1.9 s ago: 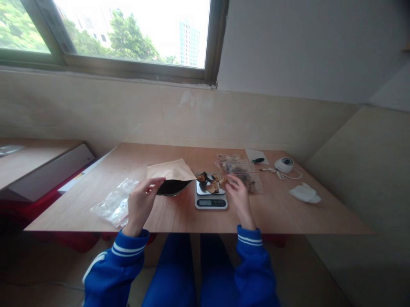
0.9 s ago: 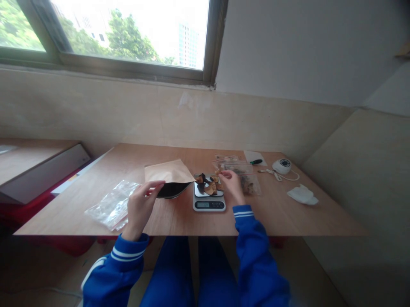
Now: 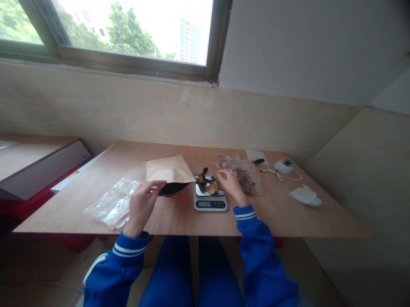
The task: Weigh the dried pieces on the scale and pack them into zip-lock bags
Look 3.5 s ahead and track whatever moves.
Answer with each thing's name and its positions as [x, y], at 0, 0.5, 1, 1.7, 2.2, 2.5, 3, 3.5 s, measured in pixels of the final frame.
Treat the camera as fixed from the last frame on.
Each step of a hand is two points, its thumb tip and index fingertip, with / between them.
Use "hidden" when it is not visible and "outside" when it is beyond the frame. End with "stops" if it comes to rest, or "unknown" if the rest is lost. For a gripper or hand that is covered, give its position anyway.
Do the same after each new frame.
clear zip-lock bag: [111, 202] [111, 202] [111, 202] [114, 200] [105, 195] [99, 191] [185, 200] [198, 193]
left hand: [161, 185]/[164, 183] [160, 186]/[163, 185] [136, 201]/[138, 195] [124, 209]/[125, 204] unknown
right hand: [217, 174]/[215, 174] [202, 169]/[197, 167] [209, 167]/[205, 164] [215, 171]/[211, 172] [200, 217]/[192, 219] [176, 240]/[168, 241] [186, 208]/[185, 208] [215, 198]/[212, 203]

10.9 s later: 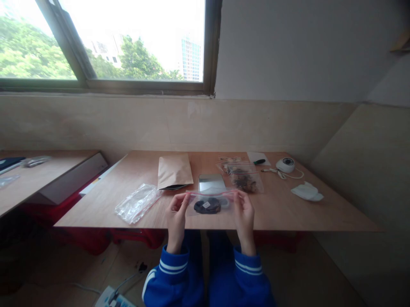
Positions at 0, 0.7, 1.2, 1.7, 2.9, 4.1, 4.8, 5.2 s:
clear zip-lock bag: [209, 204] [208, 206] [210, 207] [210, 210] [210, 212] [207, 214] stops
pile of dried peel pieces: [208, 206] [206, 210] [209, 211] [207, 213] [208, 213] [205, 215] stops
left hand: [189, 196]/[191, 196] [185, 195]/[187, 196] [194, 199]/[195, 202] [190, 199]/[190, 201] [194, 203]/[192, 202] [193, 206]/[192, 208] [198, 206]/[197, 205] [197, 206]/[196, 206]
right hand: [235, 193]/[231, 192] [235, 195]/[231, 196] [229, 198]/[226, 199] [230, 201]/[230, 203] [226, 202]/[225, 202] [218, 205]/[218, 208] [218, 204]/[217, 200] [218, 205]/[219, 206]

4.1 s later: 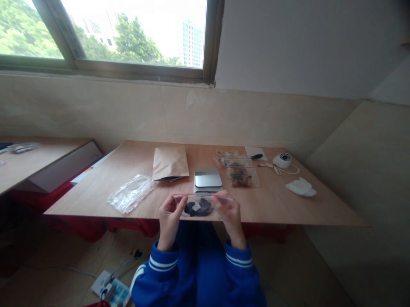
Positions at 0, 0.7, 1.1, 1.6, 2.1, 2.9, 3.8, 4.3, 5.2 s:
clear zip-lock bag: [201, 206] [202, 206] [200, 206] [203, 207] [202, 209] [202, 209] [201, 208] [202, 209] [243, 187]
pile of dried peel pieces: [199, 207] [200, 206] [198, 205] [202, 207] [202, 209] [202, 211] [201, 211] [204, 211] [241, 190]
left hand: [186, 198]/[186, 200] [192, 198]/[191, 197] [191, 199]/[191, 198] [193, 199]/[193, 198] [197, 200]/[197, 200] [200, 202]/[200, 201] [200, 200]/[198, 200] [191, 197]/[200, 204] [160, 191]/[161, 184]
right hand: [213, 198]/[213, 200] [212, 197]/[212, 193] [212, 197]/[214, 198] [215, 197]/[215, 198] [210, 200]/[209, 199] [209, 201]/[206, 200] [203, 199]/[202, 201] [215, 196]/[209, 200] [236, 191]/[245, 181]

